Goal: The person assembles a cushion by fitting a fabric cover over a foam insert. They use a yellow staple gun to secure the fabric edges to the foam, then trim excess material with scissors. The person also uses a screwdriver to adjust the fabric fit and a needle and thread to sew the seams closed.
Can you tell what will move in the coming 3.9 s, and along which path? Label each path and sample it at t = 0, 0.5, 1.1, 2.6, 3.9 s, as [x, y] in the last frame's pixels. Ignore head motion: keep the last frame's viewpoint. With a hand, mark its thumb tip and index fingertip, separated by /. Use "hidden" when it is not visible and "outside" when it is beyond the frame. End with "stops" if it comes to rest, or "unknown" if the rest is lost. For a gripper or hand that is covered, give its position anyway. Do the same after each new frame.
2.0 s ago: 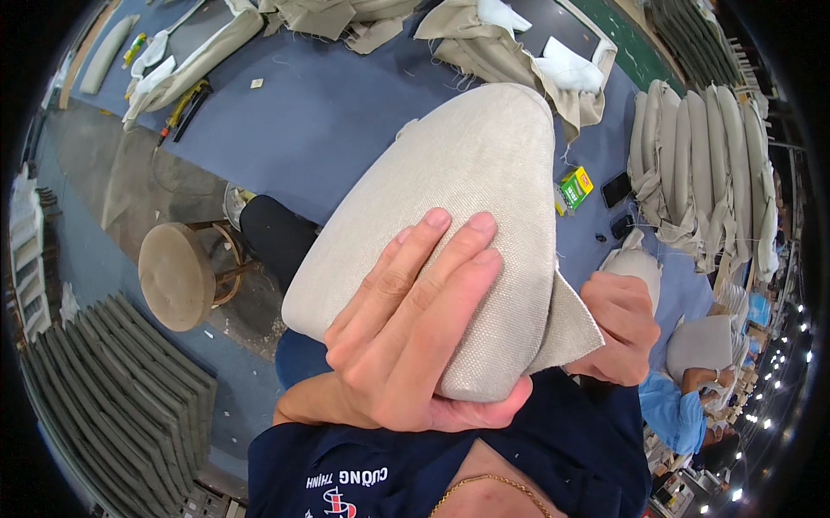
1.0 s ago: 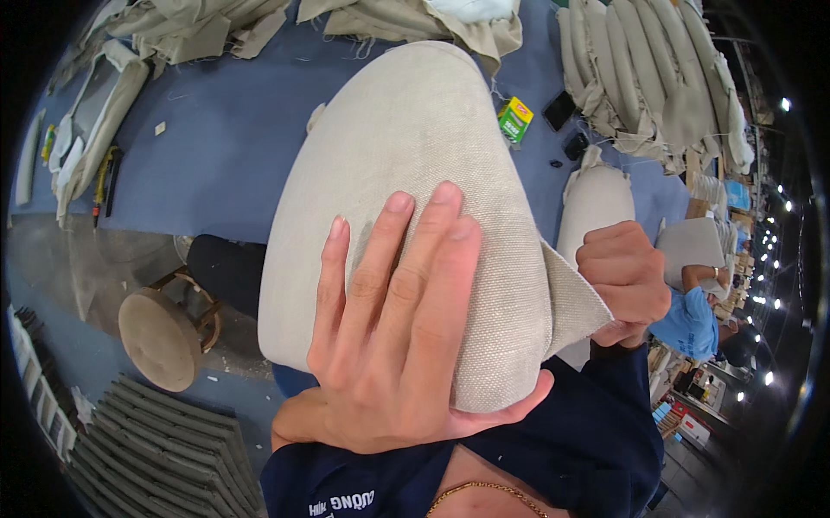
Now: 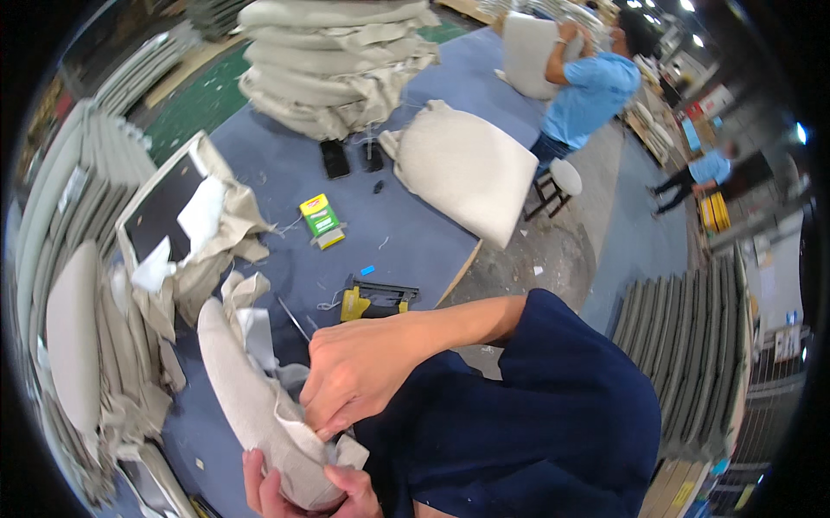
beige fabric-covered cushion: [266, 401] [275, 397] [267, 425] [258, 457] [234, 479]
left hand: [327, 461]/[265, 467] [317, 467]/[261, 469] [312, 473]/[255, 474] [332, 470]/[260, 494] [298, 496]/outside
right hand: [331, 438]/[327, 429] [338, 426]/[343, 411] [317, 438]/[315, 426] [316, 418]/[321, 406] [193, 468]/[191, 466]

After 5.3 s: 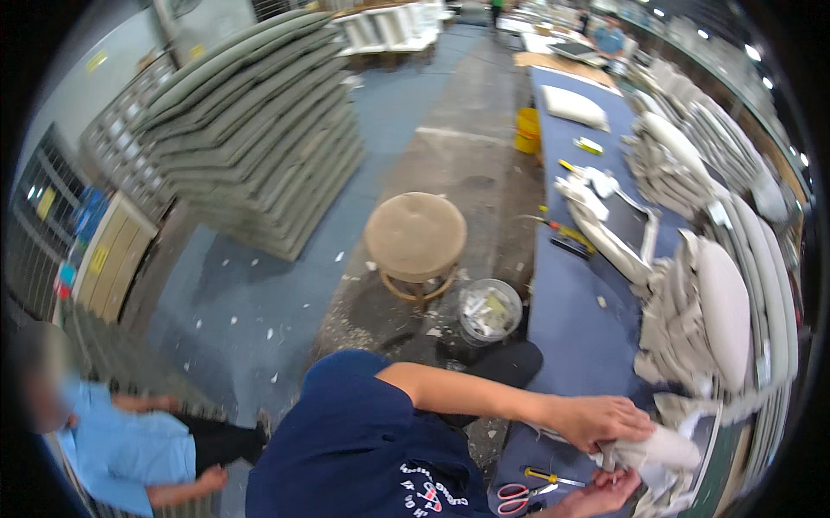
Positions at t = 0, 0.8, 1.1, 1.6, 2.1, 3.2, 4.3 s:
beige fabric-covered cushion: [648, 456] [632, 451] [648, 430] [647, 417] [649, 411] [654, 406] [650, 442]
yellow staple gun: outside outside outside outside outside [534, 516] [598, 487]
left hand: [592, 452]/[648, 433] [593, 467]/[636, 453] [610, 432]/[649, 412] [599, 409]/[644, 389] [629, 394]/[647, 378] [610, 398]/[641, 375] [594, 429]/[638, 414]
right hand: [626, 472]/[623, 460] [632, 466]/[625, 450] [623, 439]/[624, 426] [621, 420]/[605, 415] [611, 419]/[600, 412] [520, 509]/outside [564, 470]/[571, 465]

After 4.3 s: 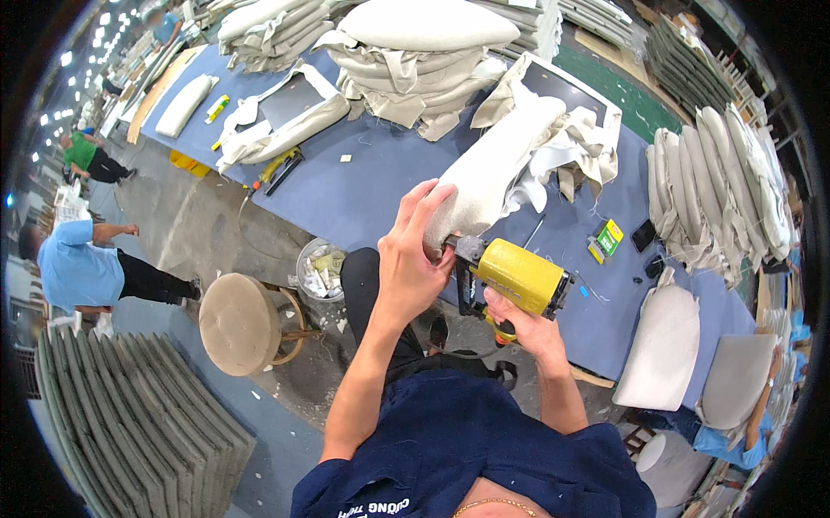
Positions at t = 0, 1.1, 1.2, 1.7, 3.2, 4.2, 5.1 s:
beige fabric-covered cushion: [499, 175] [476, 170] [470, 166] [471, 153] [463, 141] [458, 147] [469, 144]
yellow staple gun: [516, 276] [565, 168] [554, 162] [526, 153] [475, 163] [500, 176] [457, 201]
left hand: [445, 244]/[447, 186] [511, 95]/[500, 110] [504, 93]/[492, 108] [470, 118]/[466, 83] [432, 117]/[416, 95] [438, 108]/[435, 103] [411, 171]/[441, 109]
right hand: [482, 294]/[485, 278] [552, 179]/[557, 177] [538, 168]/[545, 166] [507, 162]/[507, 151] [458, 182]/[471, 166] [478, 185]/[477, 177] [441, 217]/[454, 201]

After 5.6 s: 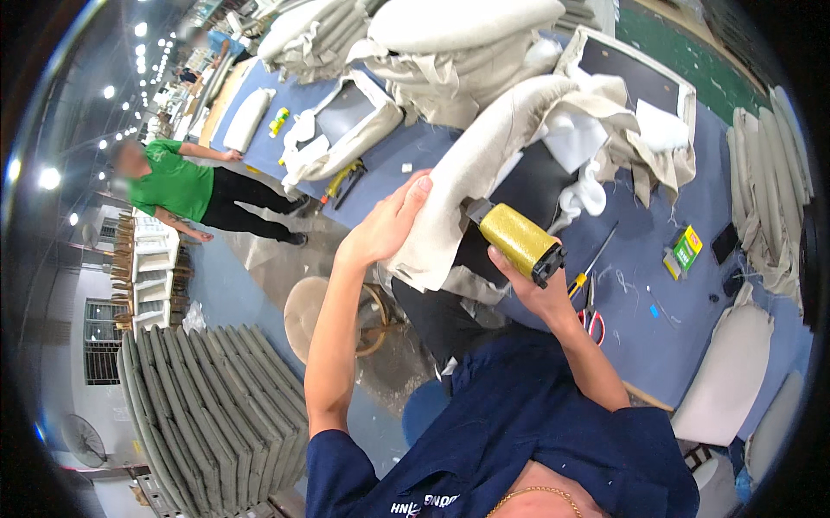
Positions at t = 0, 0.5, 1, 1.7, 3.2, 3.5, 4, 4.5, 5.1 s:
beige fabric-covered cushion: [490, 181] [510, 183] [507, 200] [506, 208] [518, 235] [534, 205] [555, 174] [566, 180] [555, 188]
yellow staple gun: [516, 240] [501, 267] [465, 349] [465, 378] [624, 304] [639, 294] [641, 304] stops
yellow and blue screwdriver: [582, 276] [582, 276] [582, 276] [582, 276] [582, 276] [582, 276] [574, 288] [631, 205] [605, 125]
left hand: [426, 185]/[422, 175] [439, 233]/[449, 170] [445, 233]/[436, 170] [439, 252]/[438, 202] [503, 298]/[490, 250] [521, 270]/[512, 247] [538, 224]/[524, 209] [566, 247]/[498, 187] [563, 241]/[505, 185]
right hand: [490, 257]/[498, 242] [485, 281]/[492, 267] [497, 290]/[503, 273] [477, 300]/[485, 272] [624, 301]/[633, 284] [632, 286]/[642, 270] [579, 276]/[592, 258] [666, 190]/[663, 178] [685, 115]/[653, 70]

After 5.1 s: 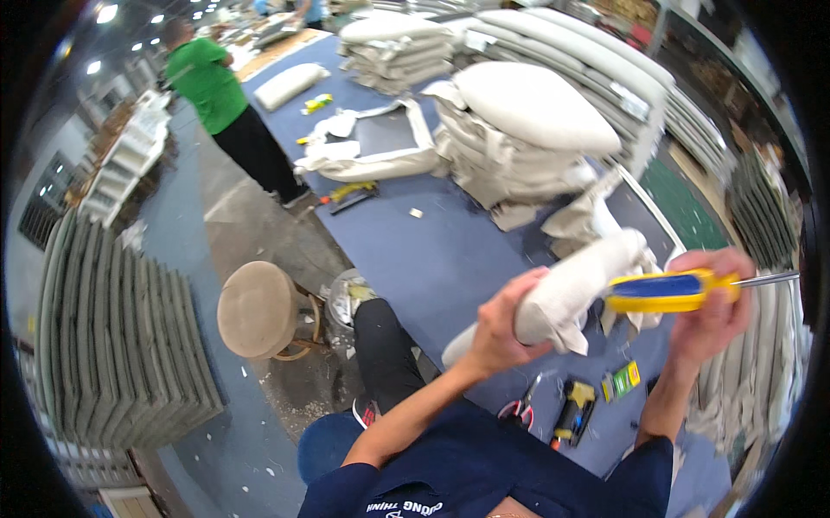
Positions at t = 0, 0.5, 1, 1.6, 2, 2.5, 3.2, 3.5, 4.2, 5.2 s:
beige fabric-covered cushion: [571, 295] [561, 311] [548, 311] [526, 307] [520, 290] [502, 291] [533, 311] [519, 317] [508, 296] [538, 282]
yellow and blue screwdriver: [687, 289] [685, 272] [617, 310] [675, 274] [593, 230] [581, 249] [683, 303] [654, 321] hidden [577, 365]
left hand: [555, 337]/[539, 278] [554, 351]/[544, 296] [547, 344]/[538, 288] [528, 323]/[511, 271] [542, 307]/[497, 234] [479, 249]/[462, 215] [531, 321]/[508, 245] [535, 328]/[517, 251] [507, 305]/[504, 241] [533, 296]/[563, 262]
right hand: [702, 288]/[695, 254] [691, 264]/[681, 230] [614, 307]/[613, 288] [692, 268]/[677, 240] [591, 224]/[585, 217] [577, 241]/[578, 232] [680, 318]/[686, 272] [635, 331]/[648, 295] [559, 398]/[566, 394] [516, 416]/[533, 411]

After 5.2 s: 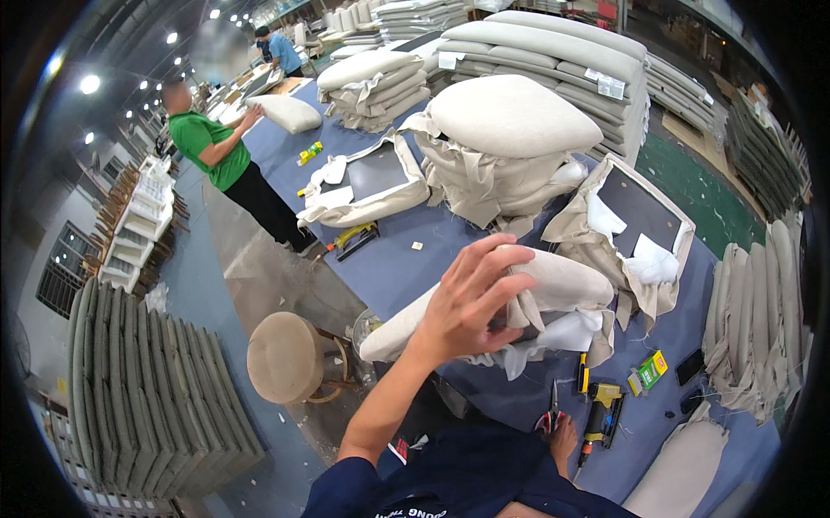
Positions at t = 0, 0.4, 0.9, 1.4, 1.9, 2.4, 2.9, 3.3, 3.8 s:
beige fabric-covered cushion: [512, 304] [495, 316] [499, 305] [487, 314] [502, 318] [494, 318] [498, 311] [489, 307] [470, 309]
red and white scissors: [552, 416] [570, 425] [624, 384] [530, 385] [503, 359] [495, 364] [492, 353] [482, 355] [463, 362]
left hand: [514, 316]/[530, 282] [513, 299]/[503, 287] [463, 282]/[456, 275] [433, 311]/[427, 323] [432, 324]/[426, 338] [446, 325]/[439, 333] [446, 317]/[442, 324] [453, 315]/[450, 321] [446, 310]/[446, 314]
right hand: [545, 426]/[562, 419] [575, 431]/[579, 414] [597, 382]/[610, 376] [526, 396]/[511, 390] [481, 379]/[488, 365] [494, 381]/[508, 367] [483, 368]/[502, 363] [480, 364]/[506, 363] [484, 355]/[507, 356]

